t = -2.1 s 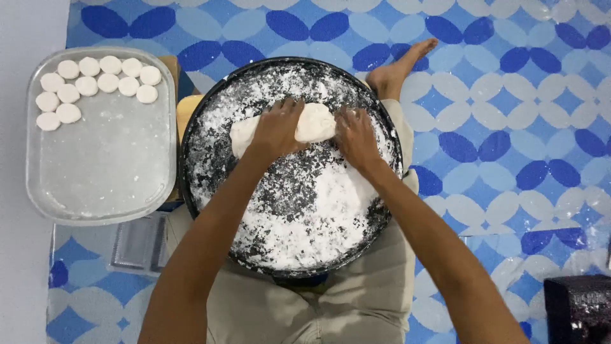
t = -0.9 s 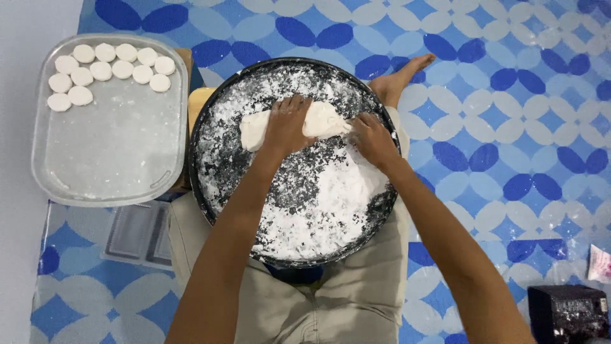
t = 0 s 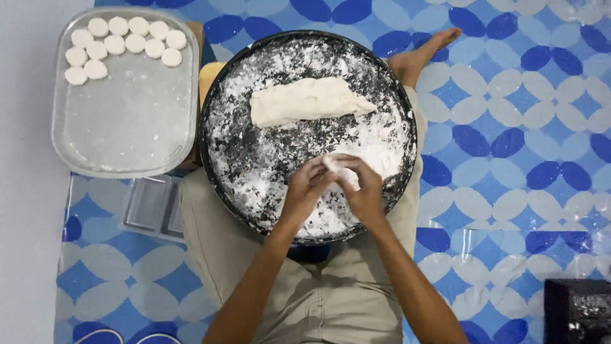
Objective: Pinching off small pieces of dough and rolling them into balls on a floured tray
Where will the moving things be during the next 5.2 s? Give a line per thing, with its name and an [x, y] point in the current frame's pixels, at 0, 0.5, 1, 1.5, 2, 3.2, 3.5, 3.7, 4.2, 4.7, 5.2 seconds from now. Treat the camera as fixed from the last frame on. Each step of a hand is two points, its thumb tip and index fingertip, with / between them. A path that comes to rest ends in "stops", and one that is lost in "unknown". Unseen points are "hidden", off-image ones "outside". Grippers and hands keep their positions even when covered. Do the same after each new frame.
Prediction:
small white dough piece: [336, 167] [316, 196] [315, 195] [309, 206] [319, 204] [305, 207] [311, 209] [314, 211] [317, 209] [285, 207] [291, 213]
left hand: [336, 177]/[327, 157] [312, 198]/[318, 198] [312, 188]/[322, 189] [313, 207]/[315, 220] [321, 209]/[329, 204] [286, 205]/[304, 225] [327, 215]/[329, 224] [328, 210]/[329, 227] [312, 199]/[323, 219] [295, 203]/[301, 207] [297, 210]/[302, 209]
right hand: [334, 175]/[336, 165] [313, 210]/[298, 179] [311, 198]/[304, 182] [313, 220]/[300, 193] [320, 202]/[316, 199] [306, 215]/[297, 190] [316, 213]/[305, 204] [317, 211]/[310, 201] [312, 202]/[316, 207] [362, 103]/[368, 89] [355, 102]/[352, 93]

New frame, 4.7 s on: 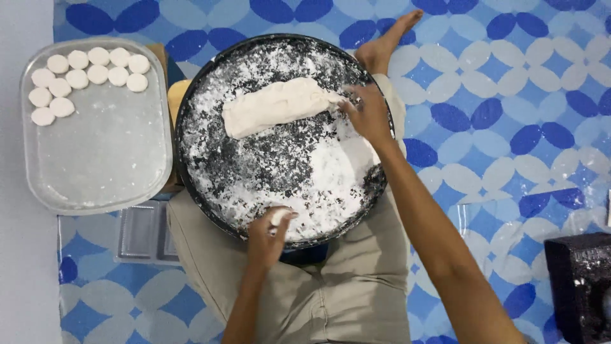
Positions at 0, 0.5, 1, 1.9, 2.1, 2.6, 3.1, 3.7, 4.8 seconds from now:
small white dough piece: [280, 217] [287, 222] [287, 223] [282, 195] [282, 193] [282, 198] [299, 204] [298, 207] [304, 205]
left hand: [289, 212]/[296, 215] [292, 218]/[297, 216] [295, 220]/[298, 218] [280, 201]/[283, 189] [276, 199]/[280, 188] [274, 203]/[288, 190] [278, 227]/[298, 203] [301, 212]/[313, 212] [305, 202]/[305, 230]
right hand: [342, 102]/[346, 87] [335, 102]/[331, 93] [348, 90]/[347, 89] [316, 166]/[317, 165] [307, 195]/[288, 187] [308, 205]/[291, 186] [303, 210]/[295, 190] [296, 214]/[287, 194] [303, 209]/[298, 200]

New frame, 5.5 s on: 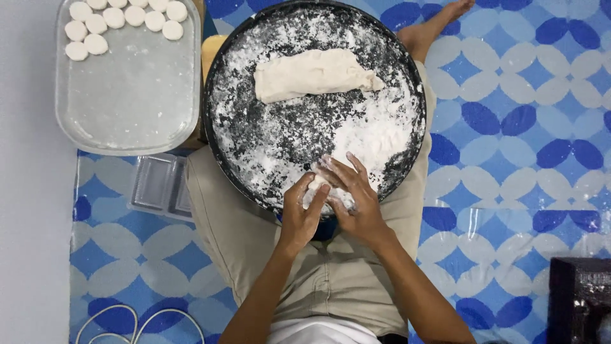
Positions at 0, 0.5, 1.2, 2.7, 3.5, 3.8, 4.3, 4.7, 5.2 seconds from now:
small white dough piece: [320, 184] [326, 190] [333, 183] [330, 192] [333, 197] [327, 194] [333, 199] [338, 209] [335, 202]
left hand: [322, 182]/[327, 186] [314, 183]/[332, 181] [325, 185]/[340, 177] [325, 185]/[340, 198] [332, 190]/[343, 192] [333, 193]/[338, 199] [338, 198]/[341, 196] [334, 200]/[343, 211] [348, 204]/[341, 220]
right hand: [327, 195]/[329, 163] [320, 200]/[323, 178] [338, 179]/[325, 175] [324, 195]/[323, 169] [331, 195]/[323, 181] [327, 202]/[320, 175] [323, 208]/[320, 186] [316, 217]/[313, 177] [329, 222]/[314, 175]

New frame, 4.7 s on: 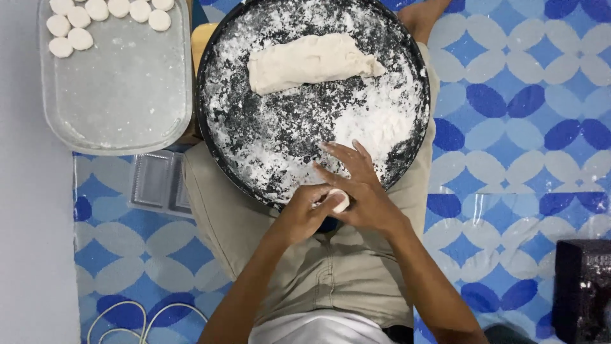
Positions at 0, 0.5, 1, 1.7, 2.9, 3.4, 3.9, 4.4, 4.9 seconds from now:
small white dough piece: [338, 201] [334, 194] [335, 199] [330, 205] hidden hidden [456, 290] [312, 240] [301, 203]
left hand: [333, 192]/[343, 202] [347, 196]/[340, 212] [325, 182]/[324, 203] [331, 187]/[329, 211] unknown
right hand: [315, 209]/[311, 169] [328, 215]/[312, 166] [342, 203]/[334, 157] [319, 198]/[306, 154] [396, 85]/[400, 70] [396, 86]/[395, 70] [391, 86]/[392, 77] [391, 85]/[392, 83] [385, 112]/[382, 117]

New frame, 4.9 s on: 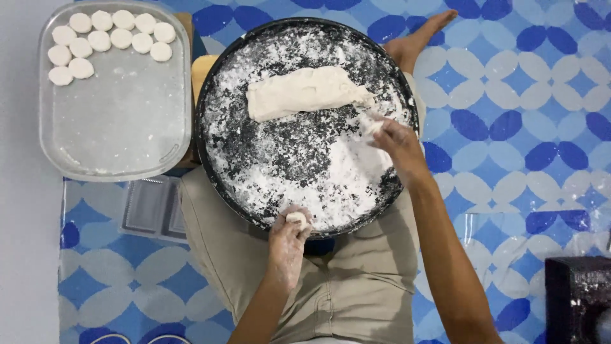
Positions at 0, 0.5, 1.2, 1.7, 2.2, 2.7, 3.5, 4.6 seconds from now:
small white dough piece: [297, 221] [304, 193] [311, 203] [301, 205] [314, 205] [320, 207] [317, 200] [298, 205]
left hand: [298, 221]/[297, 209] [309, 199]/[301, 180] [301, 197]/[292, 176] [307, 202]/[293, 186] [306, 201]/[311, 183] [309, 204]/[313, 181] [322, 205]/[316, 183] [302, 204]/[302, 190]
right hand: [372, 133]/[370, 138] [315, 200]/[305, 189] [317, 208]/[312, 183] [319, 213]/[311, 177] [324, 209]/[322, 174] [322, 218]/[317, 186] [328, 192]/[326, 192] [353, 87]/[358, 83]

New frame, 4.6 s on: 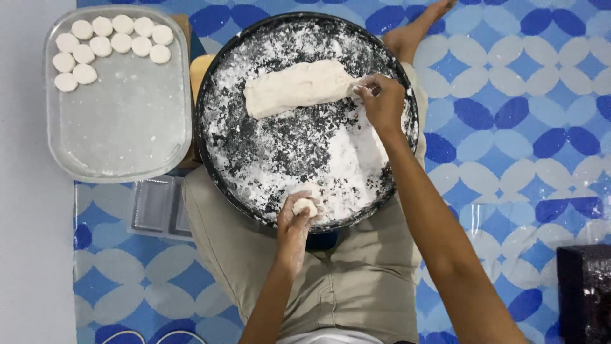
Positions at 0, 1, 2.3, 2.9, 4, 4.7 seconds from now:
small white dough piece: [305, 207] [300, 195] [304, 199] [304, 197] [310, 198] [314, 199]
left hand: [308, 206]/[308, 193] [305, 196]/[300, 183] [307, 198]/[308, 188] [315, 203]/[306, 186] [312, 194]/[310, 180] [314, 203]/[309, 180]
right hand: [357, 90]/[361, 86] [353, 83]/[353, 67] [352, 87]/[345, 64] [354, 89]/[351, 76] [301, 217]/[291, 163] [329, 183]/[311, 159]

